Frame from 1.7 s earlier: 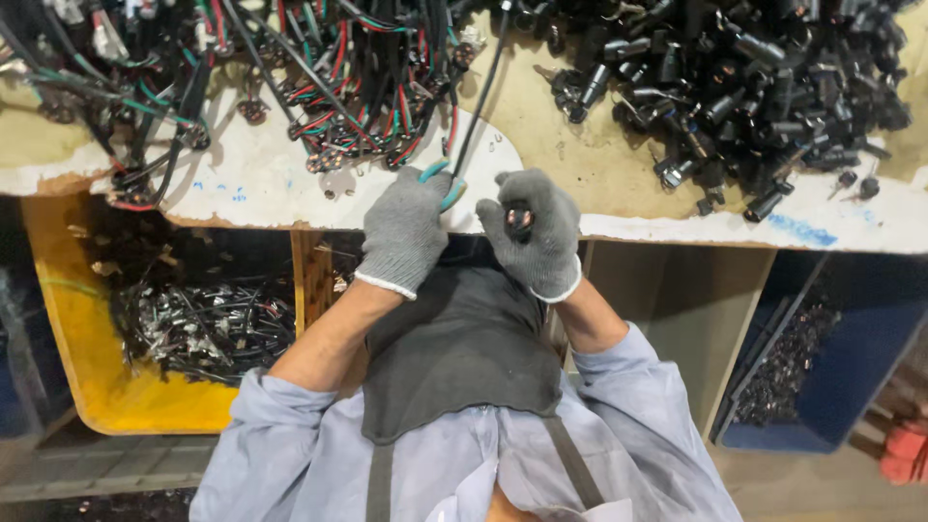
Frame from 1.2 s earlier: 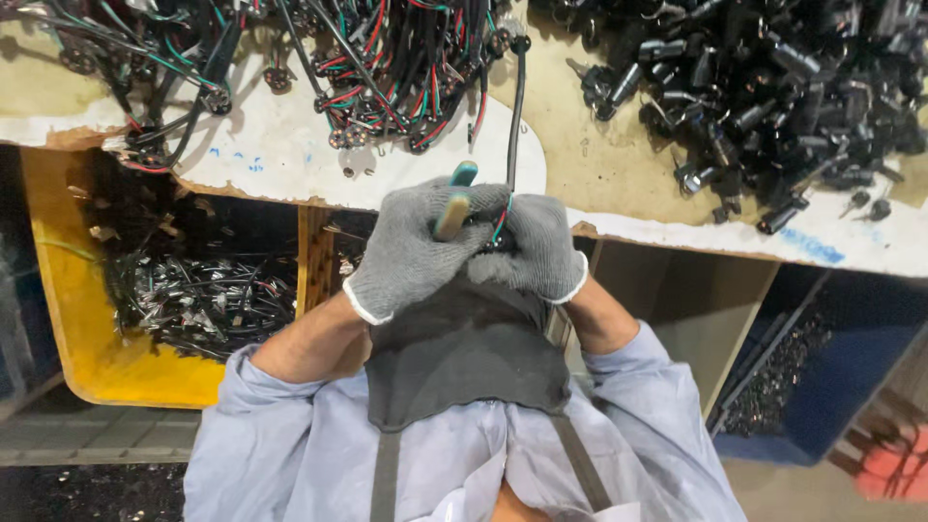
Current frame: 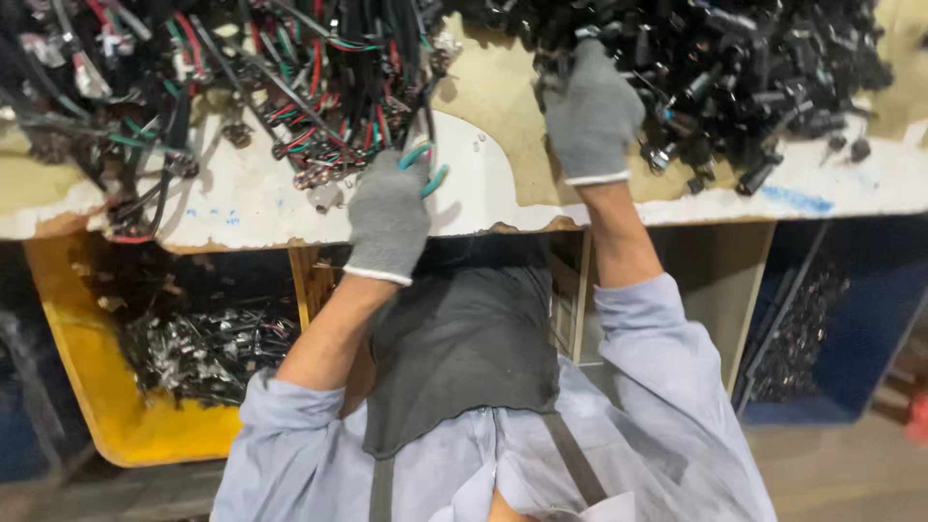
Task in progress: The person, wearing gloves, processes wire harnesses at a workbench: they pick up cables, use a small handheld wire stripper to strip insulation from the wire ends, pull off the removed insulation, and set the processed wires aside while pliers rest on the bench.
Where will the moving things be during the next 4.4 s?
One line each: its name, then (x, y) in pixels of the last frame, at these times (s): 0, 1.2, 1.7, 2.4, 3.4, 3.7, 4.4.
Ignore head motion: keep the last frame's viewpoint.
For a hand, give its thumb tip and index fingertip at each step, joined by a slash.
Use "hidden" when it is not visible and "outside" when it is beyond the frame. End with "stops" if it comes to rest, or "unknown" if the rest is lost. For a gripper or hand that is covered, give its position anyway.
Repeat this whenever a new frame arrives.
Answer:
teal-handled pliers: (423, 168) (288, 261) (395, 223) (397, 192) (428, 245) (441, 271) (387, 215)
black wire harness: (429, 109) (454, 158) hidden hidden hidden hidden hidden
black wire harness: hidden hidden hidden (428, 130) (487, 176) (480, 174) hidden
black key switch barrel: hidden hidden hidden (585, 83) (486, 280) (486, 277) hidden
left hand: (426, 172)/(422, 162) (414, 266)/(399, 267) (426, 254)/(417, 233) (410, 196)/(407, 178) (468, 274)/(475, 238) (475, 292)/(480, 244) (439, 230)/(421, 229)
right hand: (548, 80)/(582, 61) (445, 280)/(458, 250) (475, 314)/(453, 289) (553, 88)/(578, 73) (465, 313)/(441, 252) (462, 322)/(448, 269) (454, 339)/(453, 293)

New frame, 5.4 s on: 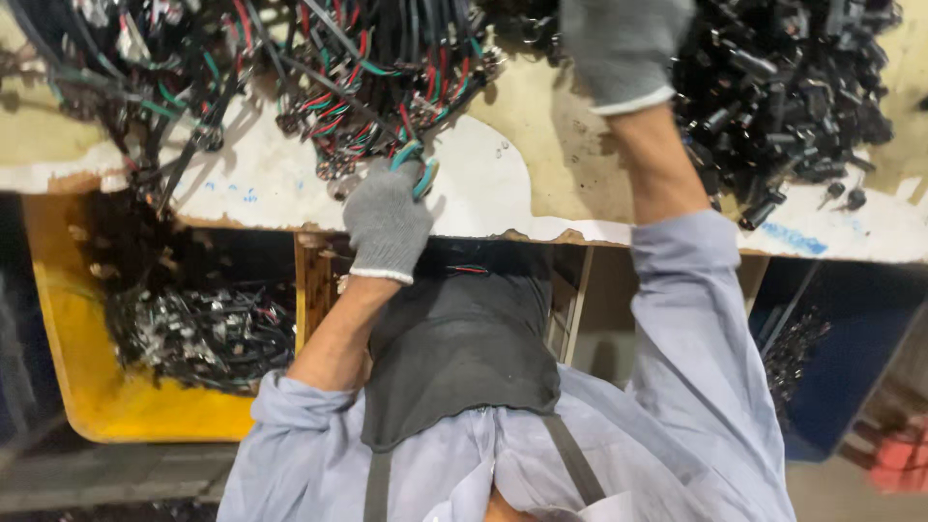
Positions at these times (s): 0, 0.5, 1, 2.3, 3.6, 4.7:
teal-handled pliers: (415, 167) (374, 181) (424, 215) (431, 182) (328, 305) (389, 198)
black wire harness: (362, 109) (387, 125) (448, 135) hidden hidden hidden
black key switch barrel: hidden (541, 208) (472, 255) hidden hidden hidden
black wire harness: hidden hidden hidden (401, 110) (478, 187) (413, 293)
left hand: (435, 187)/(418, 172) (406, 189)/(399, 168) (449, 248)/(454, 214) (447, 203)/(437, 180) (424, 327)/(424, 296) (402, 196)/(390, 185)
right hand: outside/(606, 5) (494, 191)/(521, 179) (457, 293)/(464, 241) unknown

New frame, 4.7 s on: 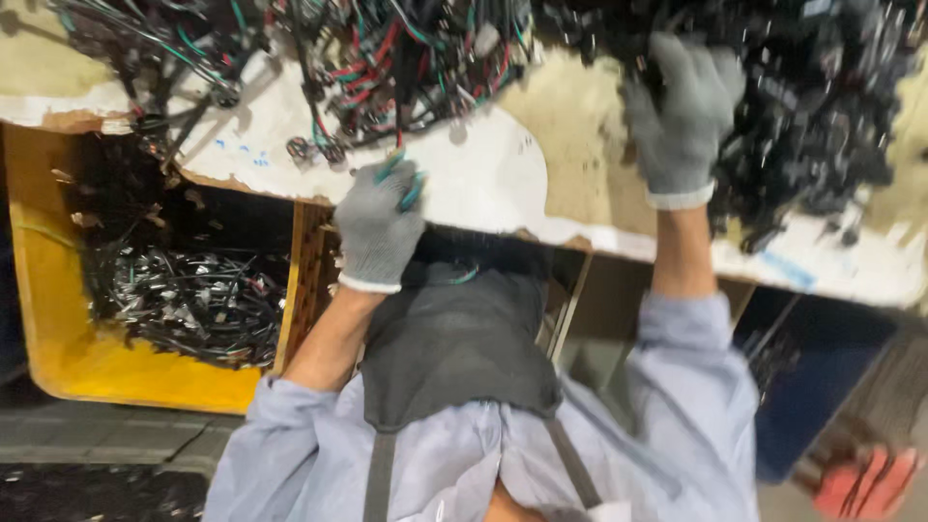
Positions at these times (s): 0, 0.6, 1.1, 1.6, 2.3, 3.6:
teal-handled pliers: (400, 180) (394, 155) (425, 212) (437, 206) (434, 219) (295, 73)
black wire harness: hidden (404, 85) (435, 127) (446, 125) (434, 132) (483, 130)
black key switch barrel: hidden (525, 227) (482, 250) (481, 242) (496, 248) (549, 179)
left hand: (414, 180)/(403, 166) (418, 175)/(409, 146) (456, 239)/(460, 209) (463, 231)/(476, 183) (475, 257)/(486, 230) (387, 104)/(336, 111)
right hand: (622, 89)/(653, 50) (490, 216)/(511, 209) (456, 286)/(480, 230) (458, 279)/(464, 220) (485, 261)/(497, 241) (540, 200)/(535, 191)

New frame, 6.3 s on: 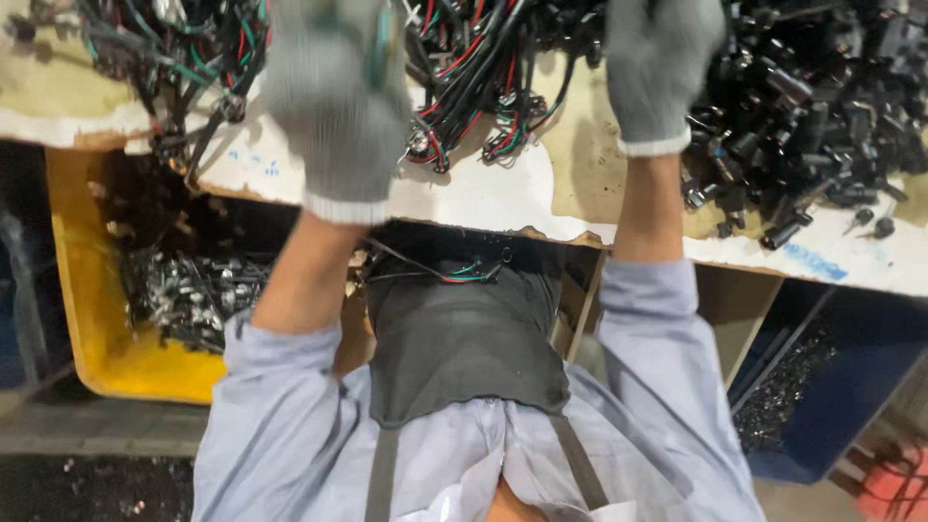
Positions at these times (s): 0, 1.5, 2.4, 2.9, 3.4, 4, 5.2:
teal-handled pliers: (377, 43) (419, 170) (442, 220) (272, 252) (494, 180) (452, 166) (336, 207)
black wire harness: hidden (411, 85) (451, 158) (450, 171) hidden hidden hidden
black key switch barrel: hidden (606, 226) (498, 256) (491, 273) (479, 272) (465, 271) (465, 271)
left hand: (413, 49)/(397, 53) (433, 187)/(427, 166) (475, 249)/(485, 214) (422, 273)/(419, 250) (501, 219)/(505, 190) (455, 182)/(455, 166) (444, 254)/(444, 207)

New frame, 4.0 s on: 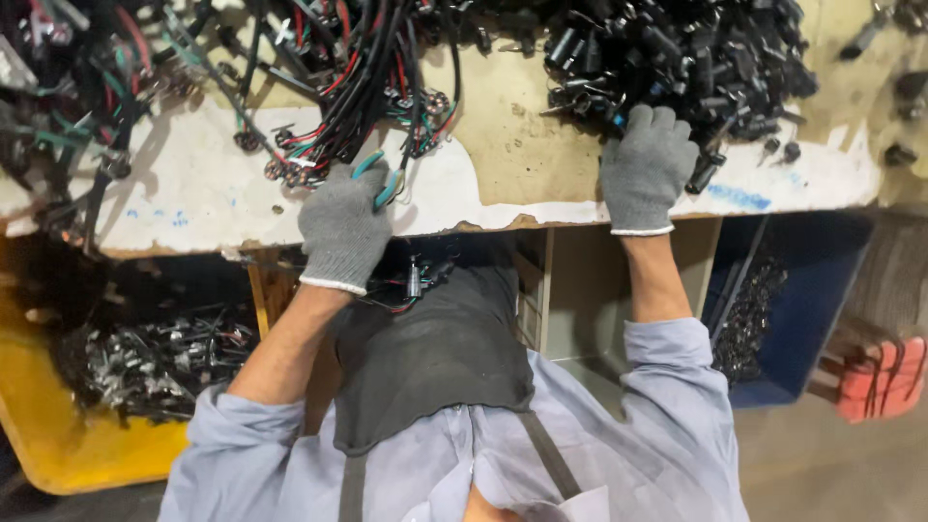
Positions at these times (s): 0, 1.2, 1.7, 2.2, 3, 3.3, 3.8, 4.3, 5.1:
teal-handled pliers: (378, 177) (242, 247) (444, 310) (482, 304) (410, 43) (331, 153) (365, 197) (379, 169) (389, 230)
black wire harness: hidden (443, 140) (429, 153) (431, 153) (359, 295) hidden hidden hidden hidden
black key switch barrel: hidden (447, 258) hidden hidden (412, 284) hidden hidden hidden hidden
black key switch barrel: hidden hidden hidden hidden hidden hidden hidden (577, 197) (453, 269)
left hand: (385, 192)/(381, 177) (369, 270)/(356, 223) (508, 354)/(495, 327) (520, 321)/(513, 277) (442, 60)/(393, 70) (351, 145)/(347, 129) (366, 210)/(370, 196) (389, 192)/(383, 179) (439, 256)/(443, 221)
right hand: (617, 139)/(636, 116) (419, 284)/(431, 245) (460, 267)/(462, 249) (456, 246)/(486, 223) (429, 299)/(422, 289) (459, 281)/(456, 259) (585, 133)/(596, 106) (548, 198)/(578, 183) (430, 312)/(413, 234)

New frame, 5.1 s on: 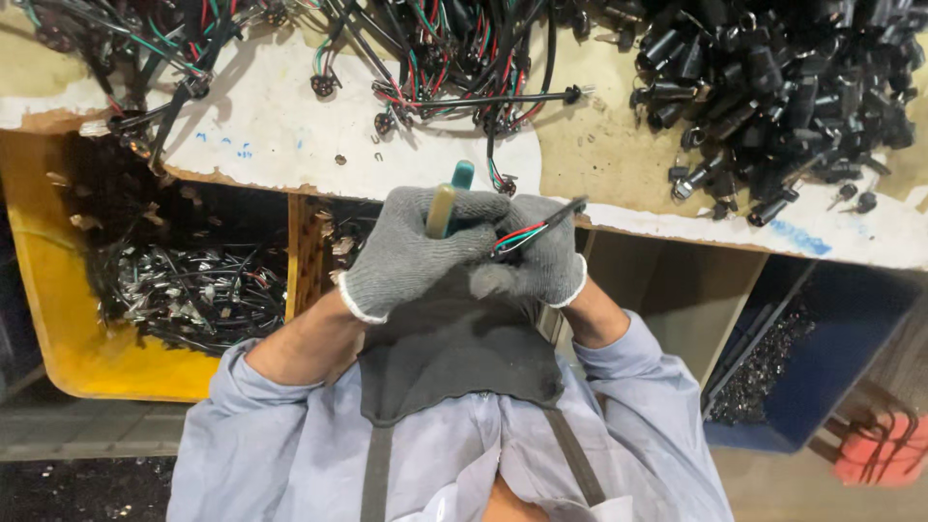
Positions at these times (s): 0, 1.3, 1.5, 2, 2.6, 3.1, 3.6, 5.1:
teal-handled pliers: (448, 200) (323, 130) (376, 150) (409, 141) (419, 202) (347, 248) (316, 237) (396, 188)
black wire harness: (544, 225) (398, 250) (398, 250) hidden hidden hidden hidden hidden
black wire harness: hidden (445, 55) (475, 85) (494, 94) (513, 163) (490, 190) (481, 122) (455, 110)
black key switch barrel: hidden hidden hidden (678, 125) (487, 258) (471, 269) (478, 219) (472, 199)
left hand: (493, 236)/(504, 202) (370, 148)/(366, 145) (405, 160)/(390, 151) (414, 158)/(412, 134) (455, 232)/(464, 205) (425, 276)/(425, 260) (474, 266)/(440, 229) (413, 193)/(410, 176)
right hand: (471, 291)/(468, 209) (596, 187)/(616, 158) (647, 129)/(663, 101) (685, 120)/(680, 106) (457, 258)/(462, 211) (469, 279)/(470, 254) (463, 216)/(477, 202) (495, 187)/(518, 129)

